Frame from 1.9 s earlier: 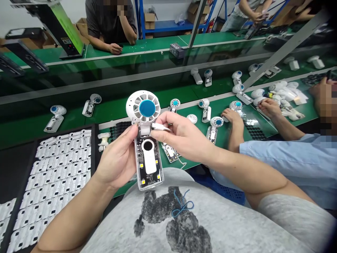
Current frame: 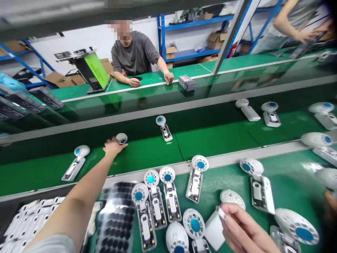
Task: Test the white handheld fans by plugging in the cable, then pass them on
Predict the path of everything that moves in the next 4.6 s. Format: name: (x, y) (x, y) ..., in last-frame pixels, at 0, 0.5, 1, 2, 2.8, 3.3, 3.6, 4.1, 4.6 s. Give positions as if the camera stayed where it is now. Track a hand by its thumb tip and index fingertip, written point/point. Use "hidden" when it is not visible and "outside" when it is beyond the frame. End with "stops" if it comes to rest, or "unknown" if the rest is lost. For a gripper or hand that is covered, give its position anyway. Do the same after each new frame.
white handheld fan: (119, 142) outside (135, 229) (157, 197) (232, 174) stops
white handheld fan: (75, 162) (75, 162) (75, 162) (75, 162) (75, 162) (102, 179) (124, 193) outside outside
left hand: (128, 141)/(118, 135) (113, 216)/(138, 205) unknown

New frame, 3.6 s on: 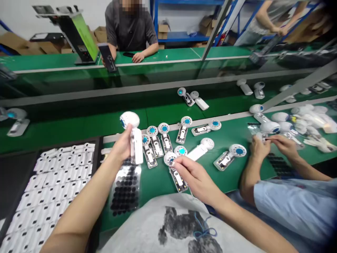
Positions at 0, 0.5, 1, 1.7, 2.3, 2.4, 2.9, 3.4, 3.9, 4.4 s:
white charging cable: (173, 162) (162, 198) (147, 214) (137, 187) (135, 188) (134, 186) (196, 216) (203, 205) (199, 202) (195, 197)
white handheld fan: (134, 137) (146, 198) (130, 220) (111, 194) (110, 195) (109, 196) (156, 214) (192, 215) (189, 204) (189, 205)
left hand: (135, 123)/(139, 130) (158, 175)/(157, 162) (140, 193)/(136, 184) (118, 183)/(116, 180) (118, 182)/(115, 180) (117, 183)/(114, 181) (146, 170)/(169, 175) (174, 170)/(197, 160) (170, 164)/(193, 155) (172, 166)/(194, 158)
right hand: (176, 164)/(175, 171) (164, 200)/(167, 210) (154, 219)/(159, 228) (135, 189)/(135, 186) (133, 191)/(133, 190) (132, 191)/(133, 189) (182, 227)/(188, 233) (196, 213)/(204, 228) (193, 209)/(201, 221) (190, 206)/(196, 215)

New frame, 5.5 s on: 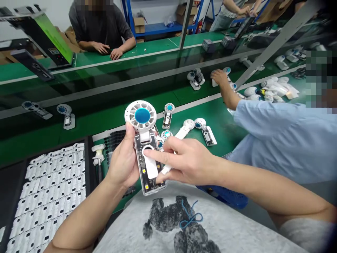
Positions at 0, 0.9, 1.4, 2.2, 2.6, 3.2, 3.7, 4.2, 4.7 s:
white charging cable: (166, 169) hidden hidden (161, 123) (167, 130) (181, 136) (194, 132) (215, 137) hidden
white handheld fan: (146, 148) (141, 93) (184, 75) stops
white handheld fan: (67, 116) (67, 116) (82, 116) (137, 117) (157, 124) (171, 131) (184, 128) (186, 105) (201, 109)
left hand: (130, 122)/(153, 125) (143, 87)/(144, 90) (98, 96)/(86, 96) (133, 96)/(142, 108) (165, 108)/(167, 112) (180, 120)/(177, 118) (196, 118)/(193, 121) (192, 98)/(187, 102) (208, 107)/(203, 107)

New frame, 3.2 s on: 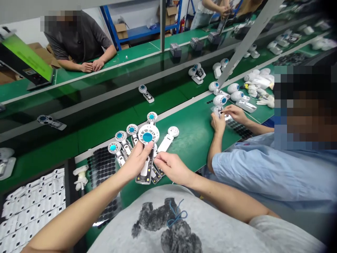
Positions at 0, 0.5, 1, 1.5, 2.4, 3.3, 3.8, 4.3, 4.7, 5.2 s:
white charging cable: (155, 159) (170, 150) (196, 151) hidden hidden hidden hidden (149, 144) (129, 151) (137, 158)
white handheld fan: (146, 153) (160, 148) (166, 117) (184, 117) (179, 123) stops
soccer-pattern handheld fan: (51, 122) (51, 122) (51, 122) (51, 122) (51, 122) (51, 122) (82, 126) (116, 130) (134, 148) (137, 152)
white handheld fan: (155, 157) (155, 157) (155, 157) (155, 157) (152, 164) (165, 154) (171, 147) (177, 141) stops
left hand: (151, 142)/(152, 137) (170, 136)/(170, 137) (171, 108)/(168, 112) (190, 114)/(187, 114) (131, 142)/(122, 142) (95, 119)/(90, 121) unknown
right hand: (155, 160)/(160, 167) (170, 152)/(172, 158) (199, 148)/(199, 156) unknown

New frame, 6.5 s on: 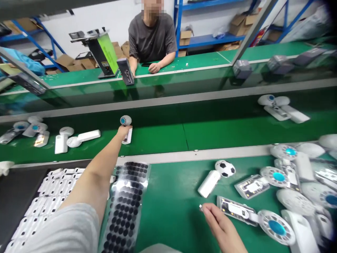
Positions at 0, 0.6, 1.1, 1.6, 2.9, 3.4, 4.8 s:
white charging cable: (202, 207) (186, 234) outside (193, 252) (195, 197) (194, 214) (186, 245)
white handheld fan: (126, 129) (175, 220) outside (179, 246) (208, 182) stops
white handheld fan: (84, 138) (84, 138) (84, 138) (84, 138) (112, 131) (139, 177) outside
left hand: (136, 125)/(133, 126) (190, 195)/(186, 198) outside/(196, 219) (190, 225)/(185, 211) (119, 121)/(118, 122) (141, 155)/(148, 154) (193, 237)/(188, 229)
right hand: (204, 210)/(202, 213) (188, 241)/(186, 248) outside outside (197, 197)/(195, 202) (196, 218)/(193, 219) (184, 247)/outside

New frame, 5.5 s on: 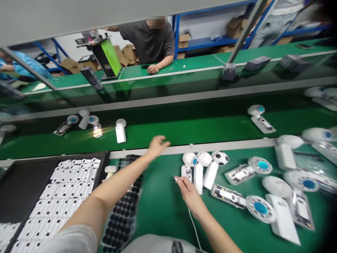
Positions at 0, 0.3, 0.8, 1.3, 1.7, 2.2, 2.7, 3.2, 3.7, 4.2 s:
white charging cable: (176, 179) (179, 180) (176, 191) (164, 218) (168, 220) (172, 198) (172, 182) stops
white handheld fan: (121, 130) (124, 130) (148, 161) (155, 205) (159, 206) (159, 171) (177, 171) stops
white handheld fan with lit LEDs: (96, 126) (96, 126) (96, 126) (96, 126) (96, 126) (96, 126) (96, 126) (120, 119) (125, 118) hidden
left hand: (168, 144)/(162, 139) (130, 126)/(118, 122) (148, 147)/(157, 154) (157, 182)/(163, 194) (169, 192)/(170, 197) (162, 161)/(163, 169) unknown
right hand: (177, 179)/(175, 186) (180, 179)/(178, 183) (177, 192)/(178, 200) (167, 221)/(168, 230) (167, 221)/(169, 233) (176, 200)/(176, 208) (173, 183)/(171, 184) (173, 182)/(172, 183) (173, 182)/(172, 184) (175, 180)/(173, 186)

